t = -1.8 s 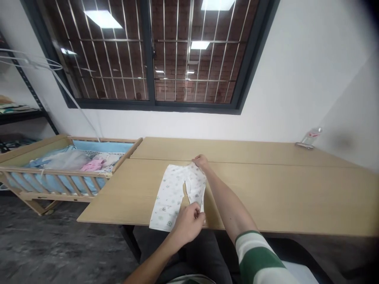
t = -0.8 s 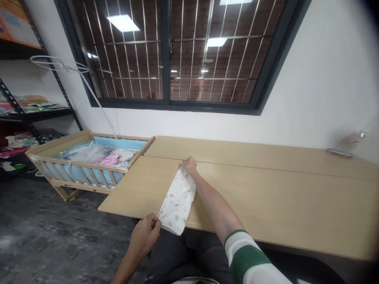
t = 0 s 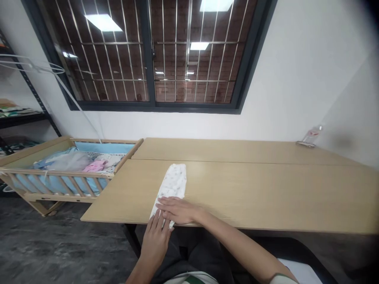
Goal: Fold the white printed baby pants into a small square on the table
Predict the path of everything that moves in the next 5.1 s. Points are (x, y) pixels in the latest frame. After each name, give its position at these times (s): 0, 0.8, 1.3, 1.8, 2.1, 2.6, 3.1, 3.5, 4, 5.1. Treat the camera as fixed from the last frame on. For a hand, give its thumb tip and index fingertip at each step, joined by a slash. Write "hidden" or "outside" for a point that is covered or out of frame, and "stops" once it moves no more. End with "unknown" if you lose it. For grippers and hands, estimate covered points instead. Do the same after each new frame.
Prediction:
white printed baby pants: (172, 192) (180, 196) (180, 198) (180, 199) (181, 200) (183, 202) (187, 192) (184, 187) (182, 185) (183, 189)
left hand: (168, 226)/(170, 215) (178, 233)/(185, 219) (180, 234)/(184, 219) (167, 229)/(176, 219) (163, 228)/(174, 224) (166, 227)/(174, 225) (178, 186)/(177, 187) (178, 173)/(175, 175) (194, 212)/(186, 197) (181, 210)/(184, 201)
right hand: (163, 215)/(156, 205) (176, 208)/(168, 196) (177, 173)/(174, 168) (188, 192)/(183, 189) (192, 238)/(186, 220) (199, 230)/(191, 228) (199, 185)/(199, 178) (189, 174)/(191, 172) (177, 189)/(171, 179) (185, 181)/(182, 174)

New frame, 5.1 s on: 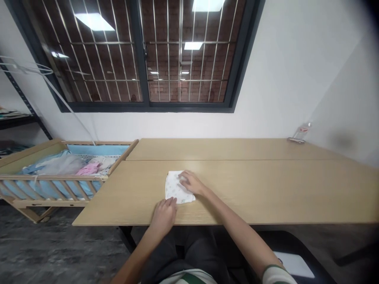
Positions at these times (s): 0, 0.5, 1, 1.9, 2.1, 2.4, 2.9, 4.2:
white printed baby pants: (178, 188) (179, 186) (179, 184) (180, 180) (179, 180) (179, 183) (181, 178) (180, 184)
left hand: (176, 209)/(180, 200) (170, 194)/(172, 196) (171, 184)/(171, 183) (185, 184)/(180, 174) (183, 185)/(176, 176) (180, 190)/(176, 181) (173, 179)/(175, 177) (189, 210)/(186, 197)
right hand: (179, 180)/(177, 174) (188, 210)/(182, 192) (187, 180)/(188, 184) (177, 188)/(176, 176) (180, 186)/(180, 176) (184, 191)/(183, 176) (187, 182)/(184, 173) (172, 201)/(164, 189)

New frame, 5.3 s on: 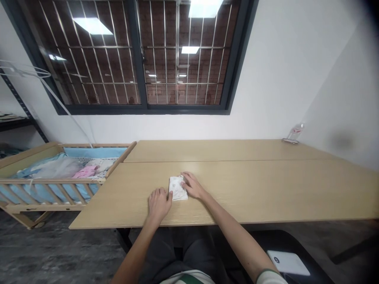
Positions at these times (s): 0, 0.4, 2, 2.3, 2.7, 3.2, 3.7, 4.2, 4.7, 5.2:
white printed baby pants: (178, 189) (178, 196) (130, 264) (128, 264) (99, 274) (129, 233) (174, 203) (178, 197) (178, 190) (179, 188)
right hand: (181, 183)/(180, 174) (178, 190)/(179, 186) (119, 270)/(123, 273) outside/(129, 262) (130, 270)/(123, 268) (168, 204)/(162, 197) (192, 173)/(189, 174) (191, 167)/(189, 168) (190, 161)/(189, 161) (190, 161)/(189, 161)

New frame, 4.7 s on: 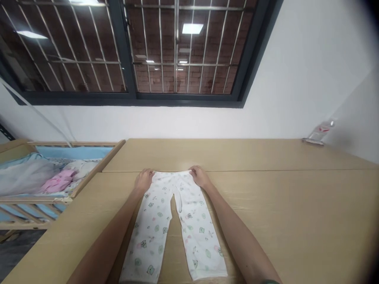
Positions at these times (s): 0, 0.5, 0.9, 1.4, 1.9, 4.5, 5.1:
white printed baby pants: (174, 213) (174, 215) (172, 216) (173, 217) (156, 224) (153, 228) (156, 242)
left hand: (153, 172)/(153, 173) (157, 174)/(157, 172) outside/(221, 273) (224, 264)/(220, 280) (158, 269)/outside outside/(148, 272) outside
right hand: (191, 171)/(189, 171) (191, 172)/(189, 170) (191, 172)/(190, 172) (191, 170)/(192, 169) (173, 164)/(175, 163) (156, 202)/(151, 193) outside

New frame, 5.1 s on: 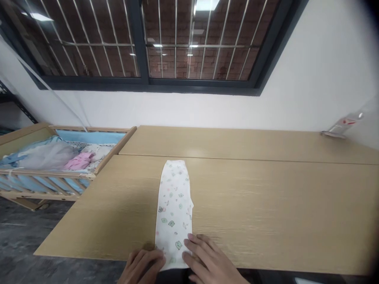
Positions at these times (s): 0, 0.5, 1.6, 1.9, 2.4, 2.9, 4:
white printed baby pants: (174, 213) (182, 218) (184, 192) (182, 193) (181, 195) (180, 194) (183, 181)
left hand: (151, 261)/(165, 259) (163, 252)/(167, 251) (183, 201)/(178, 190) (194, 240)/(189, 227) (191, 237)/(186, 215) (169, 215)/(174, 210) (169, 179)/(168, 181)
right hand: (193, 275)/(181, 255) (205, 256)/(197, 249) (184, 180)/(180, 169) (168, 235)/(155, 214) (175, 186)/(169, 175) (185, 193)/(181, 182) (191, 174)/(192, 175)

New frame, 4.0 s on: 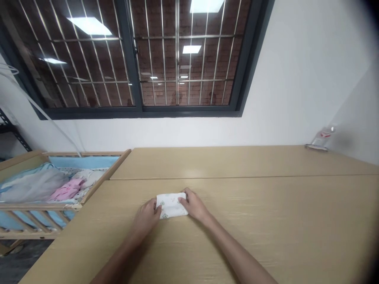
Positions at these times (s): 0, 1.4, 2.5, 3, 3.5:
left hand: (159, 204)/(158, 207) (173, 211)/(166, 191) (171, 205)/(166, 198) (181, 224)/(176, 207) (191, 240)/(184, 218)
right hand: (181, 196)/(182, 197) (177, 208)/(177, 192) (180, 188)/(186, 184) (180, 195)/(176, 186) (170, 209)/(162, 201)

